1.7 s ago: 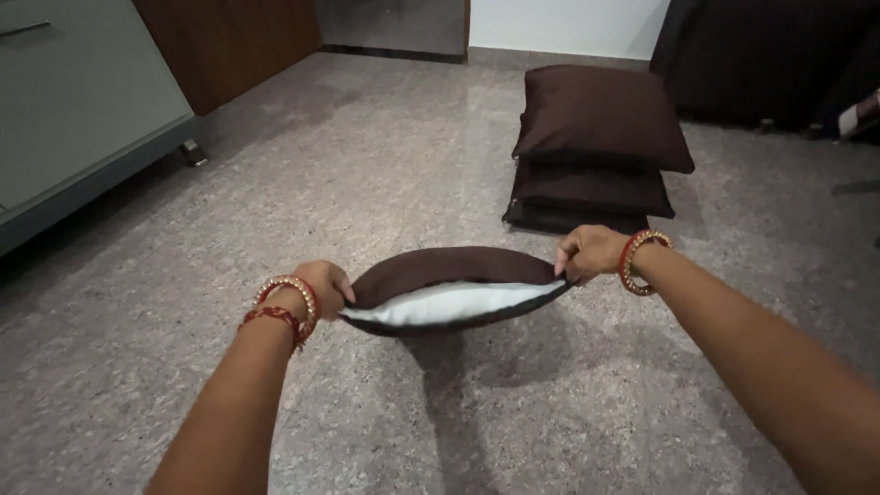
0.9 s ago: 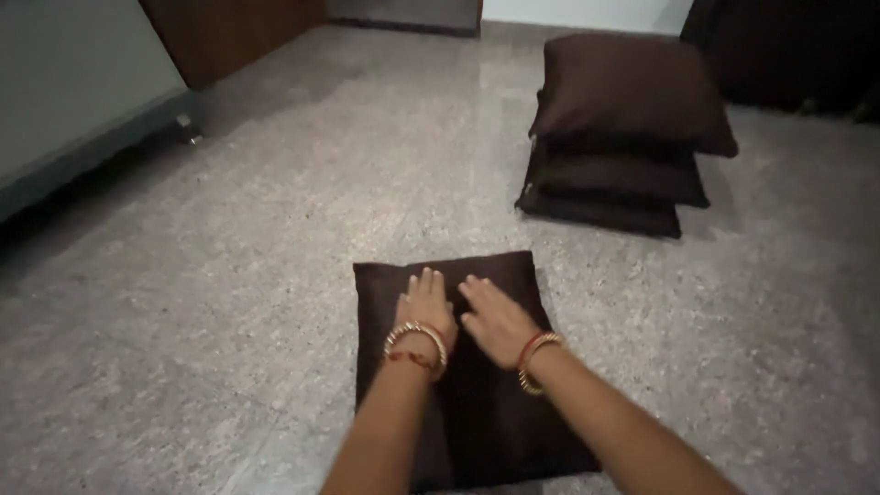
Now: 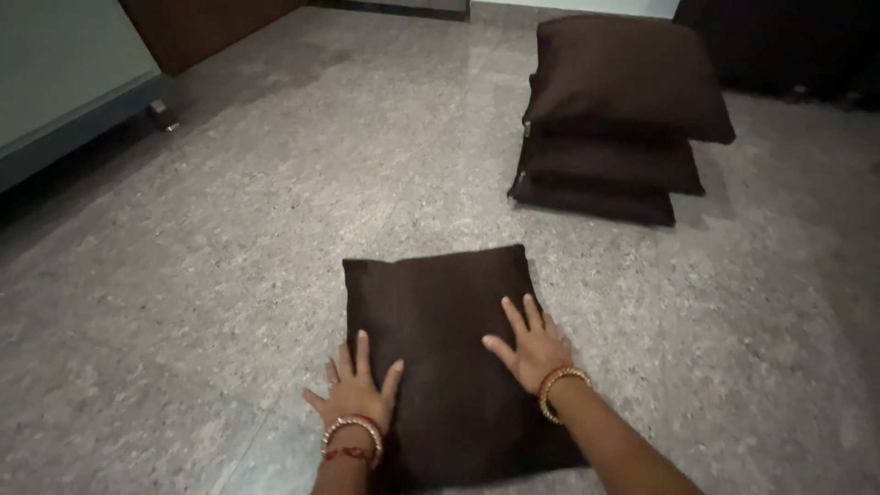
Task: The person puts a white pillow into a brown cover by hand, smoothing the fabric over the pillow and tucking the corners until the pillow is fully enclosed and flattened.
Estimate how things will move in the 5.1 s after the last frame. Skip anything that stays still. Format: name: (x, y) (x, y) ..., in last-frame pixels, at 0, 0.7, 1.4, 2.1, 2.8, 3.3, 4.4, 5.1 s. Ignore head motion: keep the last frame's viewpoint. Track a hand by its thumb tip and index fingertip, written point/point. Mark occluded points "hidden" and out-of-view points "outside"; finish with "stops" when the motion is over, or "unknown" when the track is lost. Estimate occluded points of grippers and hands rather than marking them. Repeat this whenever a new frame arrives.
pillow in brown cover: (454, 363) (453, 369) (453, 359) (448, 353) (441, 345) (449, 356) (450, 347) (449, 274)
left hand: (402, 365)/(360, 333) (439, 401)/(424, 357) (449, 345)/(430, 307) (436, 327)/(397, 290) (431, 284)/(417, 258) (398, 291)/(365, 279) (393, 330)/(366, 309) (365, 256)/(351, 254)
right hand: (485, 342)/(509, 300) (460, 400)/(466, 348) (472, 346)/(474, 302) (468, 313)/(483, 274) (446, 280)/(451, 251) (488, 279)/(506, 256) (501, 318)/(523, 290) (542, 244)/(541, 240)

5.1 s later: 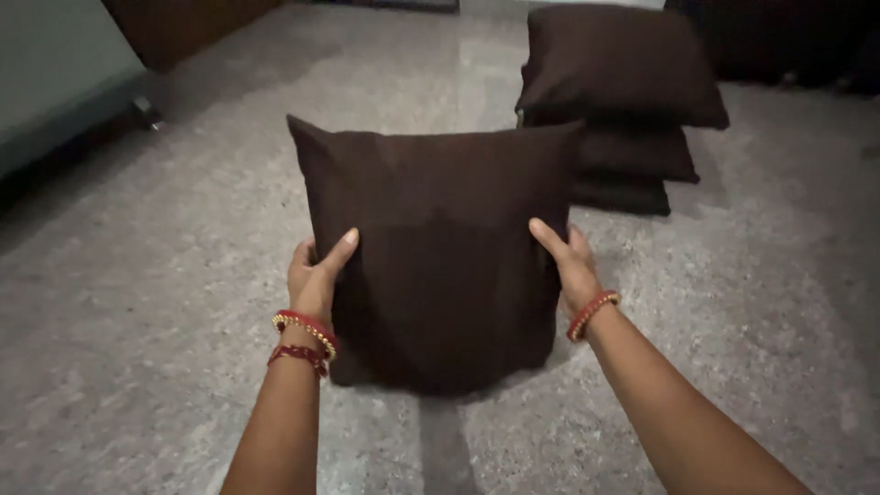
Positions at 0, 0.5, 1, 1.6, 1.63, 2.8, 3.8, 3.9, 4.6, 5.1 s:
pillow in brown cover: (440, 256) (425, 260) (431, 264) (432, 266) (432, 266) (436, 268) stops
left hand: (352, 238)/(337, 236) (292, 220)/(268, 194) (258, 189)/(266, 184) (274, 200)/(278, 195) (276, 199)/(281, 194) (280, 208)/(284, 200) (269, 183)/(258, 179) (310, 179)/(286, 155) (388, 209)/(382, 204) (492, 236)/(468, 177)
right hand: (537, 222)/(534, 218) (554, 185)/(551, 172) (596, 143)/(582, 146) (594, 146)/(572, 139) (593, 147)/(572, 141) (393, 216)/(394, 199) (402, 208)/(407, 201) (403, 209)/(407, 201) (460, 200)/(466, 192) (486, 209)/(489, 183)

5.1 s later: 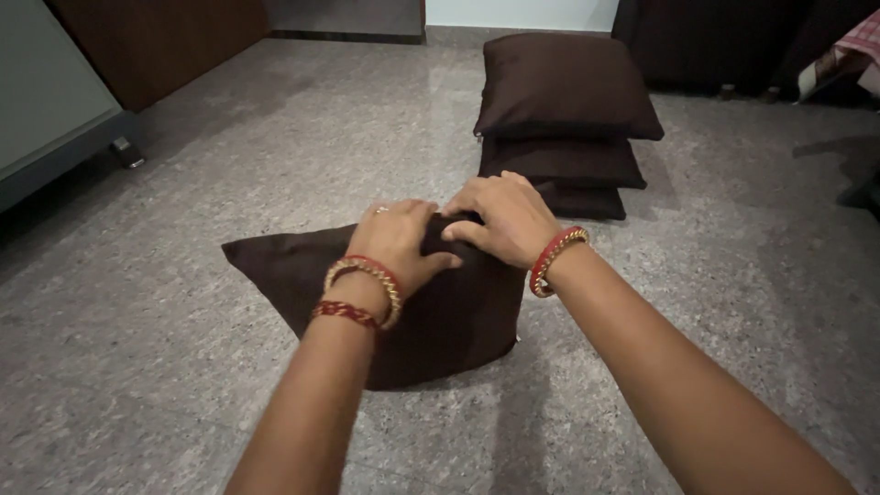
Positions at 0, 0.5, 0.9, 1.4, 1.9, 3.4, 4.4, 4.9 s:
pillow in brown cover: (410, 297) (410, 297) (409, 297) (409, 296) (399, 278) (421, 324) stops
left hand: (455, 261)/(431, 210) (439, 250)/(417, 229) (447, 245)/(424, 217) (435, 257)/(399, 218) (357, 321)/(272, 281) (409, 349)/(380, 314) (391, 325)/(369, 297) (428, 286)/(405, 251)
right hand: (447, 237)/(450, 215) (512, 227)/(507, 202) (531, 210)/(525, 191) (526, 202)/(529, 188) (482, 312)/(496, 240) (446, 349)/(463, 296) (424, 374)/(423, 329) (428, 375)/(428, 327)

